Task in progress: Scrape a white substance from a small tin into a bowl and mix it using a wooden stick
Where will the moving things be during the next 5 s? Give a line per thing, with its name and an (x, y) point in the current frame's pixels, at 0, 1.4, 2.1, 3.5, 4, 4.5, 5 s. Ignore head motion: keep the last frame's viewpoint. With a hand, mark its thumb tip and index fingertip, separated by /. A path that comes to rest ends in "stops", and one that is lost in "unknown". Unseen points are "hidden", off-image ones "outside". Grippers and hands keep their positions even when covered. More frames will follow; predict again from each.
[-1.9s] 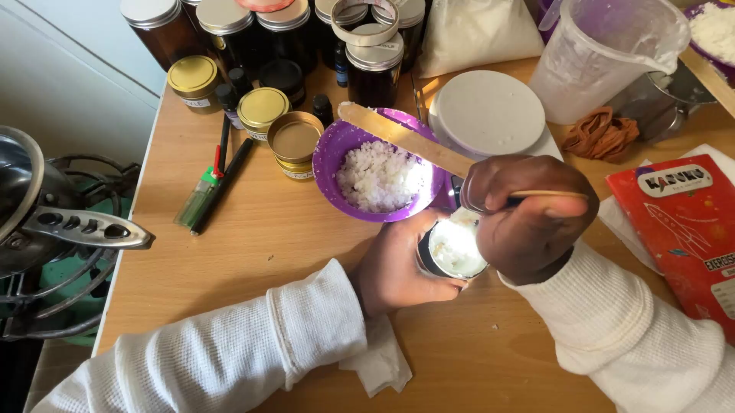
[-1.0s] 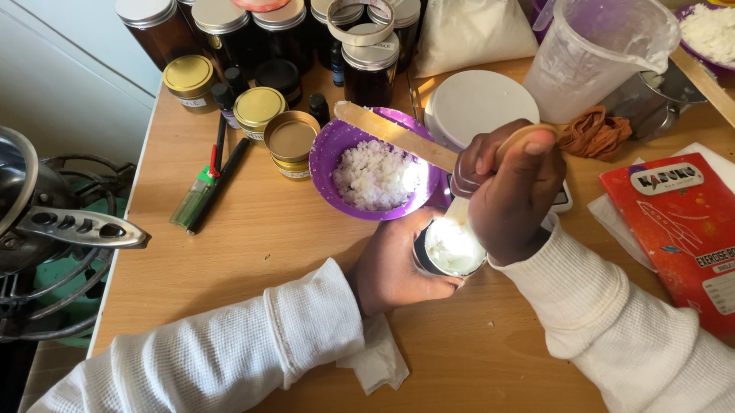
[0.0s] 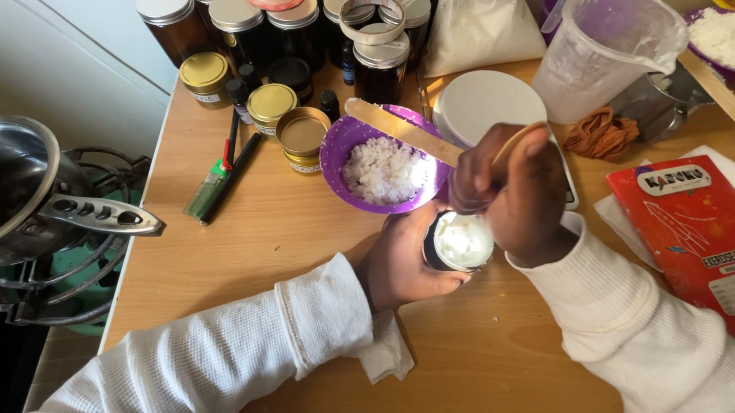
wooden knife-shaped stick: (498, 168) (497, 164) (530, 162) (524, 177) (503, 176) (488, 179) (538, 166)
left hand: (472, 287)/(461, 209) (468, 279)/(460, 231) (467, 278)/(462, 205) (462, 283)/(458, 254) (463, 281)/(460, 246) (464, 278)/(457, 237) (465, 280)/(453, 189)
right hand: (545, 131)/(480, 187) (541, 133)/(501, 158) (603, 123)/(527, 164) (581, 164)/(516, 184) (542, 161)/(499, 181) (530, 165)/(472, 210) (621, 150)/(537, 170)

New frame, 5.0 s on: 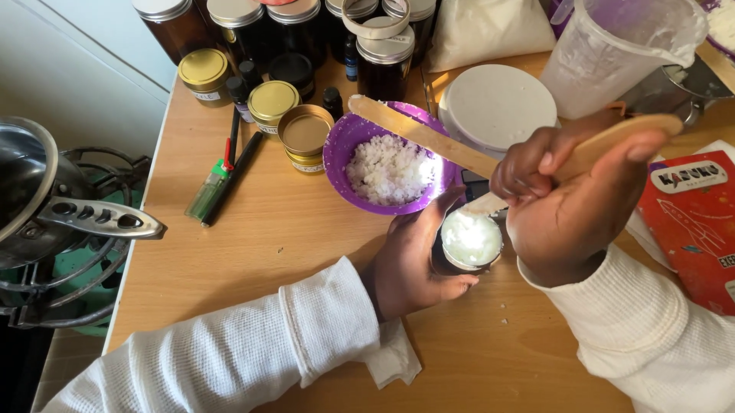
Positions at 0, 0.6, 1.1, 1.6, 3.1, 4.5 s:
wooden knife-shaped stick: (556, 170) (549, 160) (565, 161) (580, 148) (541, 160) (502, 150)
left hand: (474, 284)/(461, 190) (476, 275)/(462, 194) (479, 280)/(463, 192) (475, 275)/(464, 189) (475, 277)/(469, 220) (480, 282)/(452, 204)
right hand: (651, 155)/(553, 172) (644, 122)/(547, 165) (653, 137)/(556, 160) (700, 114)/(578, 141) (613, 140)/(534, 172) (537, 118)/(481, 167)

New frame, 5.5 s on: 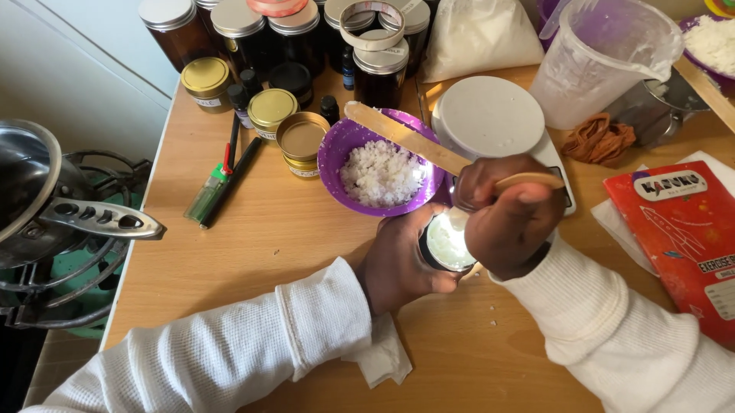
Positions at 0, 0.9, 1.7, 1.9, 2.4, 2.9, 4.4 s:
small round tin of white wax: (448, 242) (458, 244) (445, 245) (445, 244) (457, 240) (456, 243) (467, 248)
wooden knife-shaped stick: (498, 190) (510, 171) (477, 203) (477, 179) (494, 158) (515, 180) (525, 160)
left hand: (463, 282)/(452, 218) (466, 288)/(448, 201) (461, 285)/(450, 219) (464, 285)/(455, 218) (466, 294)/(448, 199) (462, 281)/(455, 220) (483, 291)/(470, 210)
right hand: (536, 187)/(480, 195) (562, 144)/(499, 168) (504, 208)/(465, 214) (496, 167)/(459, 196) (536, 121)/(485, 156) (561, 169)/(506, 182) (575, 141)/(505, 173)

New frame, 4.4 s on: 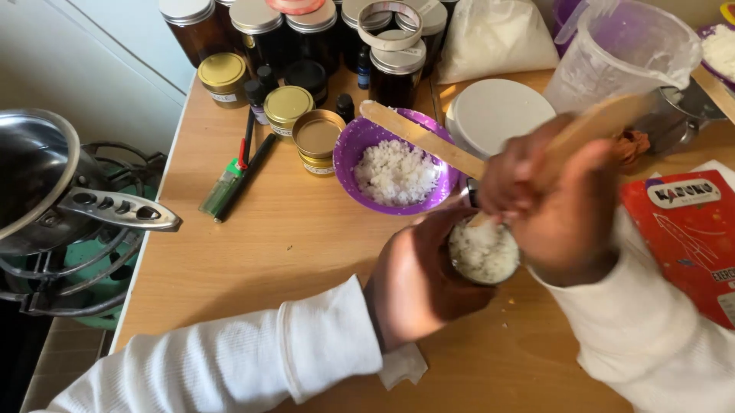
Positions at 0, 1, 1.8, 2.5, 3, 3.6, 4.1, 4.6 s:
small round tin of white wax: (481, 250) (390, 139) (392, 129) (387, 128) (392, 127) (390, 132) (390, 122) (387, 119)
wooden knife-shaped stick: (549, 163) (490, 143) (501, 147) (475, 162) (494, 144) (508, 124) (478, 161) (485, 154)
left hand: (497, 293)/(486, 212) (397, 133)/(425, 110) (388, 128)/(416, 108) (391, 119)/(413, 106) (389, 119)/(414, 106) (406, 132)/(414, 103) (391, 122)/(412, 104) (391, 120)/(410, 95)
right hand: (603, 146)/(526, 176) (503, 140)/(492, 140) (505, 139)/(513, 141) (468, 163)/(476, 159) (500, 134)/(502, 136) (534, 114)/(521, 118) (476, 163)/(484, 157) (492, 155)/(501, 148)

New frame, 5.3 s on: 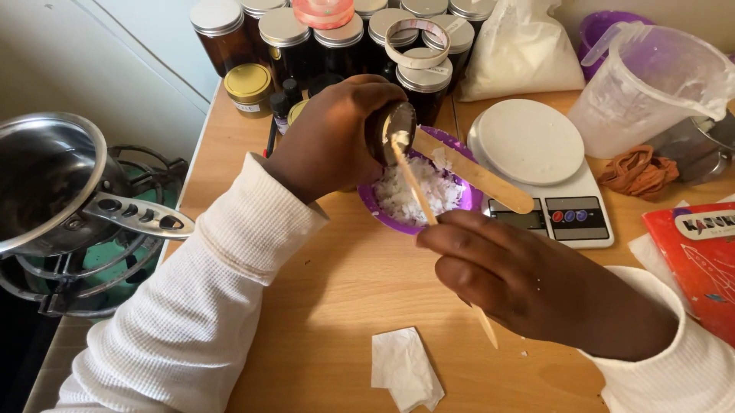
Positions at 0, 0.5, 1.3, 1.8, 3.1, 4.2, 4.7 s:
small round tin of white wax: (392, 132) (382, 101) (450, 286) stops
wooden knife-shaped stick: (436, 229) (561, 155) (462, 186) (386, 169) (366, 154) (376, 171) (376, 181)
wooden knife-shaped stick: (462, 165) (462, 165) (462, 165) (461, 165) (467, 181) (473, 185) (462, 156)
left hand: (385, 141)/(409, 108) (361, 115)/(389, 75) (479, 268)/(461, 262) (401, 156)/(421, 121) (401, 117)/(412, 151) (410, 140)/(412, 176) (417, 148)/(412, 189)
right hand: (459, 276)/(450, 274) (566, 153)/(572, 150) (464, 215)/(483, 159) (490, 170)/(488, 165) (515, 207)/(535, 234) (540, 252)/(503, 226) (506, 167)/(484, 170)

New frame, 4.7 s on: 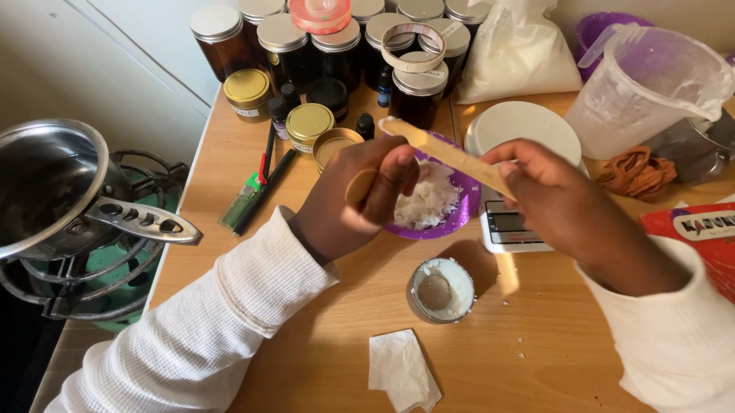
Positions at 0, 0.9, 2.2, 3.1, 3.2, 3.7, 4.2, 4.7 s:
wooden knife-shaped stick: (371, 184) (374, 163) (362, 164) (374, 173) (370, 174) (359, 180) (384, 191) (376, 196)
wooden knife-shaped stick: (457, 158) (493, 171) (465, 172) (467, 183) (466, 178) (467, 186) (467, 187) (479, 175)
left hand: (410, 151)/(407, 192) (409, 145)/(404, 185) (359, 114)/(347, 185) (364, 135)/(366, 207) (356, 135)/(365, 212) (367, 131)/(374, 212) (403, 166)/(387, 229) (395, 155)/(389, 233)
right hand: (502, 168)/(481, 172) (550, 178)/(533, 195) (536, 218)/(499, 207) (498, 188)/(527, 221) (497, 184)/(521, 214) (493, 191)/(514, 220) (496, 195)/(509, 220) (508, 179)/(521, 210)

